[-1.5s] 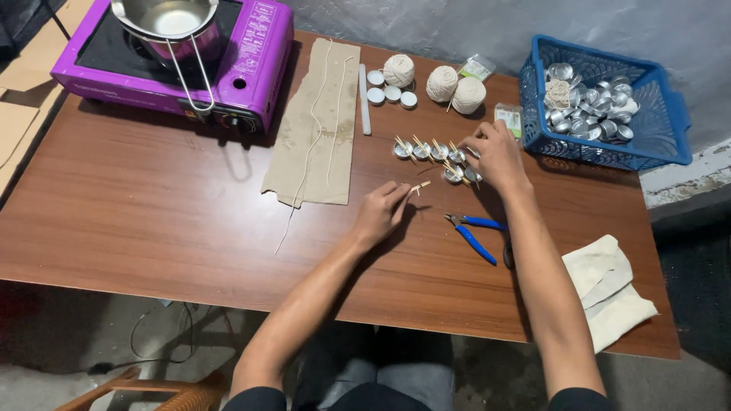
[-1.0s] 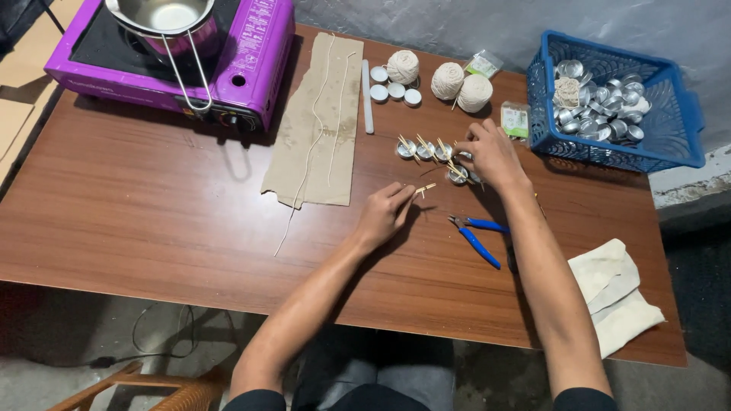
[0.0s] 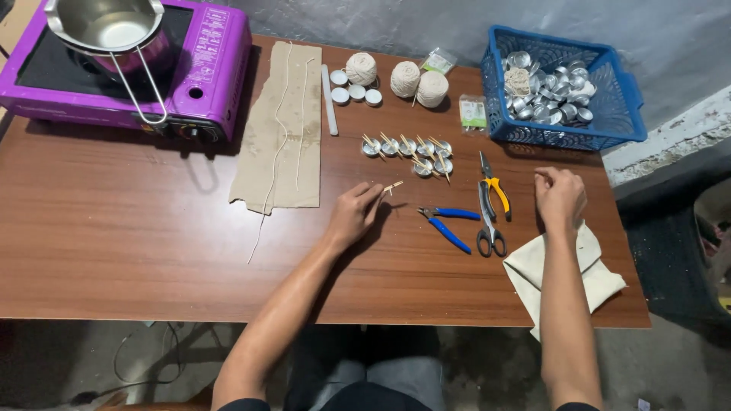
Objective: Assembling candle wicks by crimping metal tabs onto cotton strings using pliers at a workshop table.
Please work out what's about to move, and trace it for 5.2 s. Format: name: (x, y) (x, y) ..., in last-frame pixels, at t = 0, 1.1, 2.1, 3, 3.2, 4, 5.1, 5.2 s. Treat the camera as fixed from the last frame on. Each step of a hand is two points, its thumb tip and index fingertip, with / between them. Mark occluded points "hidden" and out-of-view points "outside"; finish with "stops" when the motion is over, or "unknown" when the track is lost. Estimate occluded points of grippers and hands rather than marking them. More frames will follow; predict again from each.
wooden stick wick holder with cotton wick: (389, 187) (390, 188) (390, 188) (406, 212) (407, 212) (405, 209) (404, 203) (404, 201)
yellow-handled needle-nose pliers: (491, 183) (491, 183) (491, 183) (491, 183) (491, 183) (491, 183) (512, 174) (510, 187)
thin dark wire: (557, 170) (533, 173) stops
left hand: (383, 196)/(385, 193) (384, 197)/(384, 197) (384, 196)/(385, 195) (395, 214)/(397, 215) (394, 218)/(397, 218) (395, 218)/(397, 215) (395, 212)/(398, 208) (395, 211)/(399, 207)
right hand: (538, 179)/(539, 172) (432, 155)/(435, 154) (438, 147)/(443, 146) (414, 211)/(412, 208) (415, 210)/(414, 208) (437, 202)/(444, 195) (509, 189)/(503, 192) (515, 200)/(505, 210)

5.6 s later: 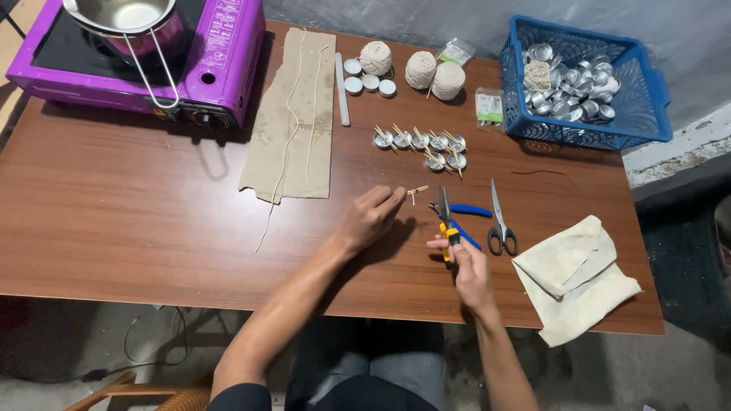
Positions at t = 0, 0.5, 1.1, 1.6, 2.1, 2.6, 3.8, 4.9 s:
wooden stick wick holder with cotton wick: (413, 192) (414, 192) (413, 195) (418, 200) (418, 198) (418, 199) (418, 209) (414, 215)
yellow-handled needle-nose pliers: (449, 229) (428, 225) (430, 227) (433, 235) (434, 230) (433, 226) (451, 201) (438, 201)
left hand: (396, 200)/(401, 195) (398, 200)/(401, 195) (396, 203)/(403, 199) (399, 205)/(408, 201) (395, 206)/(407, 198) (398, 211)/(406, 199) (408, 211)/(417, 208) (404, 215)/(411, 218)
right hand: (455, 244)/(452, 269) (436, 235)/(416, 243) (433, 234)/(420, 249) (429, 259)/(422, 241) (433, 257)/(421, 245) (433, 257)/(420, 238) (429, 217)/(439, 194) (419, 216)/(423, 202)

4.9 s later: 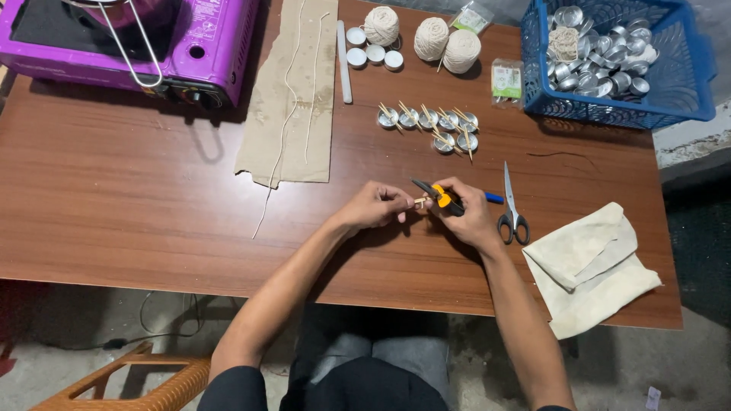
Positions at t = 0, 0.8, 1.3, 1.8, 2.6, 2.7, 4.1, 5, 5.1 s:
yellow-handled needle-nose pliers: (441, 196) (474, 195) (463, 203) (460, 206) (461, 205) (462, 205) stops
left hand: (409, 203)/(416, 206) (395, 198)/(401, 199) (399, 203)/(404, 205) (401, 204)/(406, 205) (403, 203)/(408, 202) stops
right hand: (424, 204)/(429, 189) (479, 198)/(476, 180) (474, 209)/(466, 187) (471, 211)/(463, 189) (473, 211)/(466, 191) (474, 212)/(463, 189) (475, 213)/(463, 191) stops

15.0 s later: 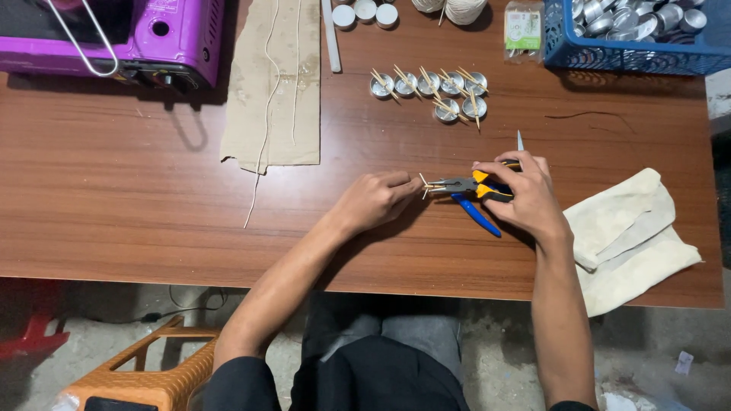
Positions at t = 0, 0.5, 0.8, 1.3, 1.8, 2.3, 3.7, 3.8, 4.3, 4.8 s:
wooden stick wick holder with cotton wick: (427, 186) (428, 187) (429, 187) (425, 179) (423, 180) (421, 178) (408, 150) stops
yellow-handled needle-nose pliers: (480, 184) (482, 185) (484, 185) (489, 176) (480, 164) (446, 158) (471, 136) (465, 132) (455, 142) (459, 141)
left hand: (412, 190)/(421, 187) (414, 190)/(422, 189) (413, 193)/(420, 192) (412, 187)/(424, 179) (412, 184)/(419, 177) (411, 181)/(419, 172) (396, 155)/(409, 159) (396, 154)/(407, 158) (399, 157)/(409, 167) (393, 154)/(403, 165)
right hand: (490, 199)/(482, 169) (497, 197)/(483, 170) (496, 198)/(482, 172) (492, 191)/(489, 161) (448, 179)/(463, 159) (425, 178)/(439, 155) (455, 137)/(455, 142) (445, 131)/(447, 135) (417, 154)/(429, 144) (438, 138)/(436, 141)

